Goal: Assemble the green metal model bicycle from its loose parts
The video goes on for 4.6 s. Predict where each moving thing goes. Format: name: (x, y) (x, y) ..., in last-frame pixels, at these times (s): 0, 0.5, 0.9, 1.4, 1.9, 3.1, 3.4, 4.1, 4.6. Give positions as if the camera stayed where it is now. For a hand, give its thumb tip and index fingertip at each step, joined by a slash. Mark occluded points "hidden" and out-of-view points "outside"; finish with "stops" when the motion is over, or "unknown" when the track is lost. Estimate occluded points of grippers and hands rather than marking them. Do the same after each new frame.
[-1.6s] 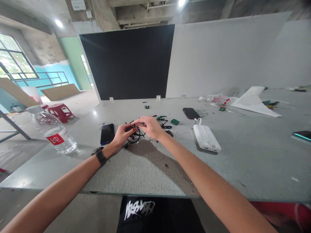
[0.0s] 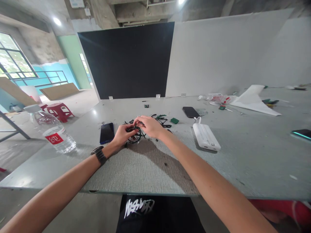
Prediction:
green model bicycle frame with wheel: (136, 133) (135, 132) (135, 132) (135, 130) (135, 129) (131, 127) stops
left hand: (139, 130)/(140, 128) (138, 126)/(139, 126) (135, 123)/(138, 127) (134, 121)/(135, 127) (133, 122)/(135, 126) (129, 119)/(130, 126) stops
right hand: (139, 124)/(134, 125) (138, 124)/(135, 124) (136, 124)/(138, 125) (137, 122)/(137, 123) (138, 119)/(140, 119) (147, 130)/(144, 130) (145, 130)/(143, 131) (148, 130)/(144, 132) (149, 130)/(143, 131)

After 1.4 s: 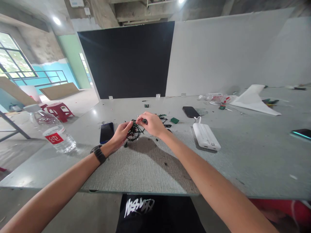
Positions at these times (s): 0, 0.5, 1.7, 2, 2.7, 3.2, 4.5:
green model bicycle frame with wheel: (135, 130) (135, 129) (131, 126) (131, 126) (132, 126) (132, 126) (130, 121)
left hand: (134, 121)/(135, 127) (133, 121)/(135, 126) (129, 118)/(130, 126) (129, 119)/(130, 125) (130, 119)/(132, 126) (130, 119)/(132, 126) (133, 123)/(134, 116)
right hand: (137, 121)/(137, 122) (138, 119)/(140, 118) (147, 129)/(144, 130) (145, 130)/(143, 131) (148, 130)/(144, 131) (149, 130)/(143, 131) (137, 124)/(135, 123)

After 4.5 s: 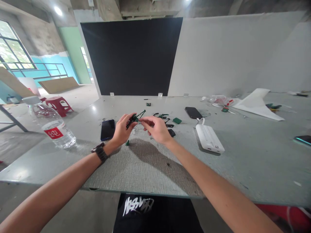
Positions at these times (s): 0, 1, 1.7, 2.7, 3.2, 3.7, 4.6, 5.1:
right hand: (141, 122)/(139, 122) (141, 124)/(140, 120) (141, 123)/(143, 120) (142, 123)/(143, 122) (141, 125)/(142, 122) (143, 121)/(141, 124) (142, 123)/(140, 129) (142, 125)/(143, 129)

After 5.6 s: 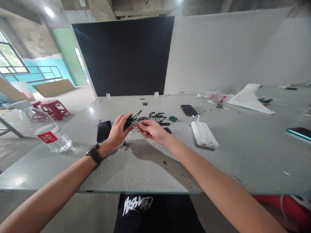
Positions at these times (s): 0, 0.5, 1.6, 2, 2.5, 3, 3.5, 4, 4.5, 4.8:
green model bicycle frame with wheel: (130, 120) (131, 121) (133, 122) (133, 122) (133, 121) (133, 122) (133, 121) (133, 121) (135, 123) (139, 126)
left hand: (134, 124)/(133, 114) (130, 124)/(133, 114) (137, 126)/(136, 115) (133, 125)/(136, 115) (132, 126)/(136, 114) (132, 126)/(135, 118) (132, 126)/(136, 116) (135, 123)/(135, 116) (134, 120)/(133, 117) (133, 120)/(137, 121)
right hand: (137, 124)/(138, 128) (132, 130)/(136, 126) (139, 120)/(141, 124) (137, 121)/(141, 129) (136, 123)/(139, 129) (133, 127)/(137, 129) (134, 128)/(137, 130) (141, 116)/(143, 121) (141, 117)/(145, 125) (144, 116)/(148, 123)

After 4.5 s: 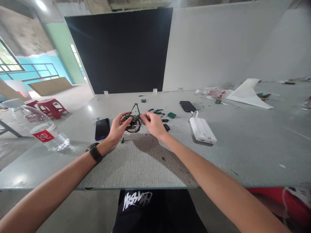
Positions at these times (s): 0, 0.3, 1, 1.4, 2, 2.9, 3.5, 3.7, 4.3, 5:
green model bicycle frame with wheel: (134, 120) (138, 123) (139, 125) (136, 120) stops
left hand: (133, 117)/(132, 114) (132, 117)/(136, 118) (137, 124)/(138, 126) (133, 119)/(133, 121) (133, 119)/(133, 122) (135, 122)/(134, 120) (136, 124)/(134, 120) (136, 123)/(134, 120) (138, 125)/(134, 122) (138, 125)/(134, 122)
right hand: (140, 114)/(144, 122) (142, 113)/(146, 120) (142, 116)/(144, 121) (142, 116)/(142, 119) (140, 118)/(140, 119) (144, 116)/(142, 116) stops

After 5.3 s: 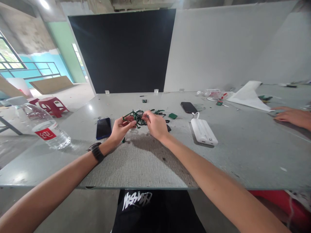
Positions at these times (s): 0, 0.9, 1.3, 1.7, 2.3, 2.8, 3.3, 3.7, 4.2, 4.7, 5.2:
left hand: (136, 122)/(135, 121) (135, 121)/(134, 121) (133, 119)/(132, 118) (130, 114)/(133, 119) (135, 119)/(136, 121) (135, 118)/(135, 120) (132, 116)/(132, 118) (130, 116)/(132, 121) (134, 118)/(137, 125) (131, 115)/(127, 128) (133, 122)/(132, 130)
right hand: (145, 117)/(143, 118) (148, 119)/(142, 119) (138, 125)/(137, 123) (138, 125)/(138, 124) (138, 122)/(137, 121) (140, 117)/(142, 119) (140, 122)/(141, 120) (146, 119)/(142, 118) (147, 119)/(141, 120) (140, 123)/(142, 123) (143, 114)/(147, 113)

